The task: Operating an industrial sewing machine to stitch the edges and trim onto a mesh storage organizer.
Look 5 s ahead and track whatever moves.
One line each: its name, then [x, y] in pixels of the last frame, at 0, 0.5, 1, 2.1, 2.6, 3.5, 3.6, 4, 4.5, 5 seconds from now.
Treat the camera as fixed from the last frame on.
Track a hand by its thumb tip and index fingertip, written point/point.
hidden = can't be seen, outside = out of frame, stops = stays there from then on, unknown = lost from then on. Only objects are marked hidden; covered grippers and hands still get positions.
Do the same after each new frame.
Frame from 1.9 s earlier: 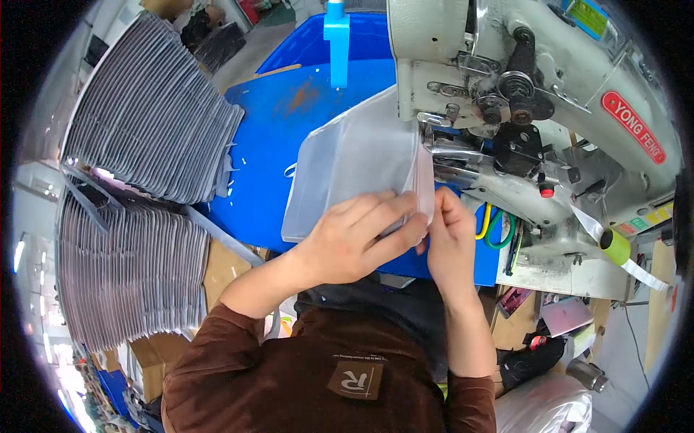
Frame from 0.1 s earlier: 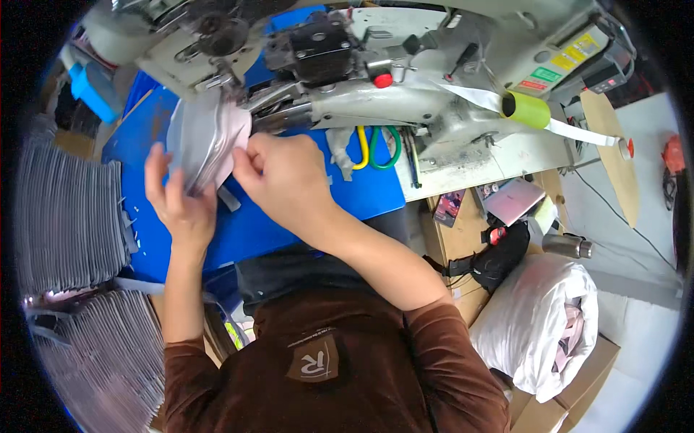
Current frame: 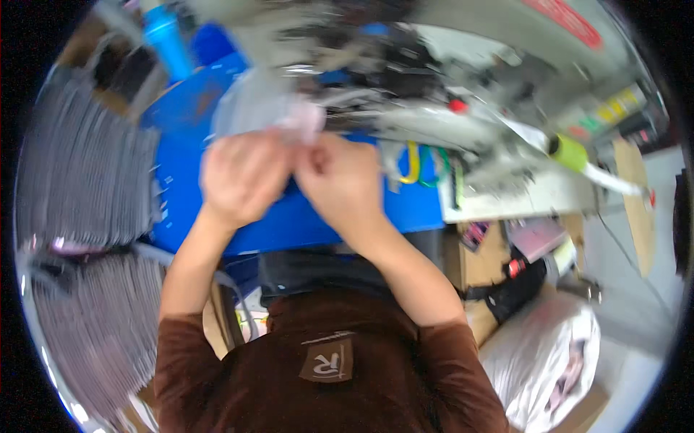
gray mesh organizer with pink trim: [264, 117] [255, 124] [243, 129] [268, 192] [296, 223] [289, 159] [282, 159] [279, 157] [269, 123] [261, 106]
left hand: [275, 164]/[282, 148] [315, 153]/[322, 129] [316, 133]/[322, 118] [325, 129]/[312, 92] [321, 107]/[312, 98] [335, 256]/[338, 196] [333, 263]/[337, 219] [335, 241]/[337, 218] [332, 187]/[332, 157] [326, 146]/[328, 126]
right hand: [299, 149]/[311, 156] [308, 157]/[321, 161] [310, 147]/[319, 153] [325, 138]/[331, 153] [345, 149]/[339, 125] [348, 178]/[347, 146] [349, 195]/[348, 161] [353, 208]/[349, 177] [345, 151]/[340, 129] [336, 131]/[333, 132]

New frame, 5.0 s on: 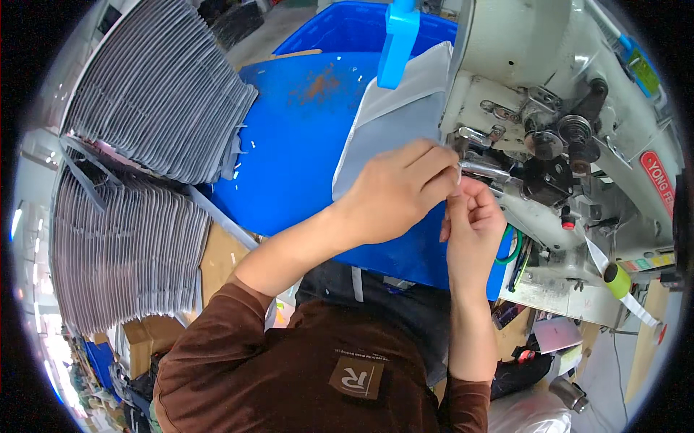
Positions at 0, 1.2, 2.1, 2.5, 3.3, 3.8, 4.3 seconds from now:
gray mesh organizer with pink trim: [393, 128] [394, 130] [362, 198] [372, 224] [381, 205] [375, 172] [377, 163]
left hand: [438, 195]/[449, 179] [436, 194]/[450, 178] [438, 163]/[428, 131] [437, 148]/[430, 140] [441, 166]/[435, 103] [432, 261]/[456, 225] [412, 209]/[410, 200]
right hand: [452, 185]/[447, 184] [420, 190]/[428, 195] [443, 182]/[438, 192] [450, 195]/[447, 181] [462, 196]/[442, 210] [492, 244]/[487, 229] [405, 245]/[404, 210]

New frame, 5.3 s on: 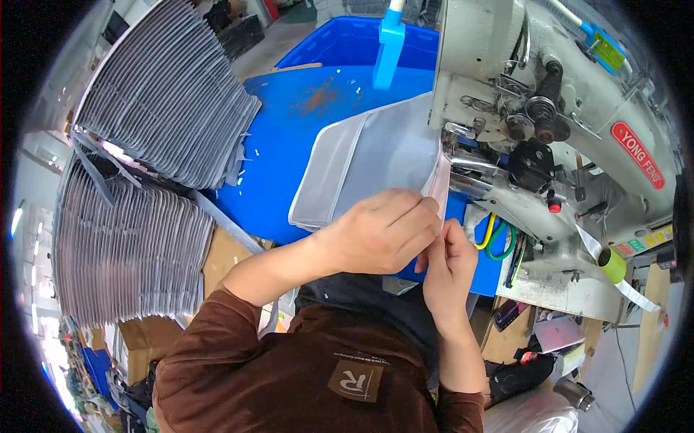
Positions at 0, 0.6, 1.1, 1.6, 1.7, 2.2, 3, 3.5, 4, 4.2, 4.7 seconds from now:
gray mesh organizer with pink trim: [371, 165] [368, 146] [374, 141] [369, 149] [372, 148] [370, 153] [364, 161] [354, 226] [379, 254] [384, 253] [378, 248]
left hand: [419, 238]/[431, 222] [443, 205]/[448, 185] [403, 191]/[398, 183] [410, 191]/[419, 177] [412, 193]/[419, 181] [424, 196]/[439, 174] [434, 178]/[439, 169] [427, 184]/[441, 171] [443, 180]/[425, 150] [442, 186]/[422, 150] [438, 184]/[436, 144]
right hand: [429, 224]/[429, 247] [450, 188]/[442, 199] [430, 187]/[429, 208] [408, 194]/[414, 207] [411, 197]/[420, 208] [407, 192]/[417, 196] [421, 186]/[429, 196] [432, 187]/[435, 202] [446, 188]/[442, 201] [450, 197]/[445, 195] [447, 198]/[450, 180]

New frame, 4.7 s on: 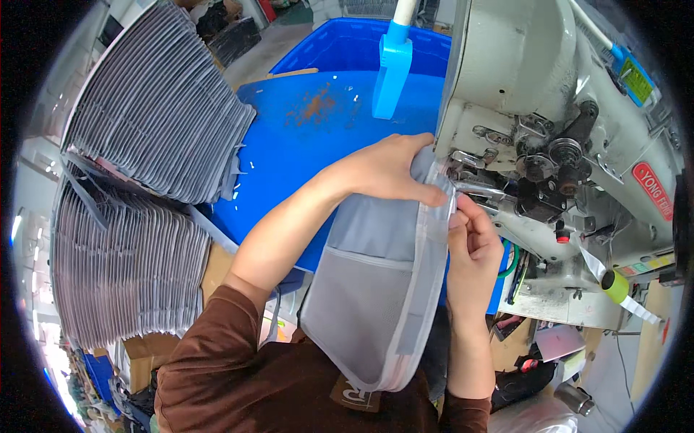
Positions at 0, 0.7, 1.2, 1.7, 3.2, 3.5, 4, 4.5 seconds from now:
gray mesh organizer with pink trim: [377, 271] [384, 257] [392, 244] [392, 248] [404, 176] [410, 176] [402, 128] [283, 176]
left hand: [440, 204]/[438, 159] [447, 201]/[438, 129] [448, 194]/[442, 118] [435, 211]/[436, 157] [440, 236]/[430, 174] [457, 273]/[438, 198] [422, 129]/[418, 100] [206, 155]/[221, 146]
right hand: [449, 218]/[452, 199] [447, 220]/[450, 204] [468, 227]/[463, 217] [523, 241]/[505, 235] [474, 250]/[467, 262] [435, 261]/[451, 235] [436, 258]/[445, 248] [449, 261]/[476, 231]

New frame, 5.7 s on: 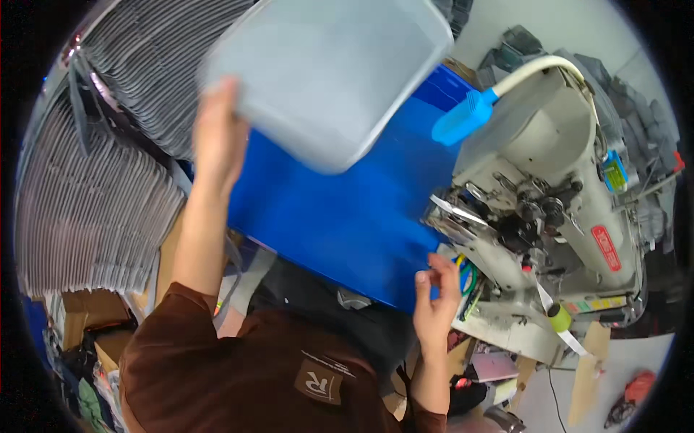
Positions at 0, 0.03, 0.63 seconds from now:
gray mesh organizer with pink trim: [325, 70] [350, 51] hidden
left hand: [237, 95]/[252, 79] [280, 101]/[288, 79] [422, 188]/[420, 189]
right hand: [420, 274]/[433, 259] [436, 276]/[448, 263] [530, 282]/[536, 282]

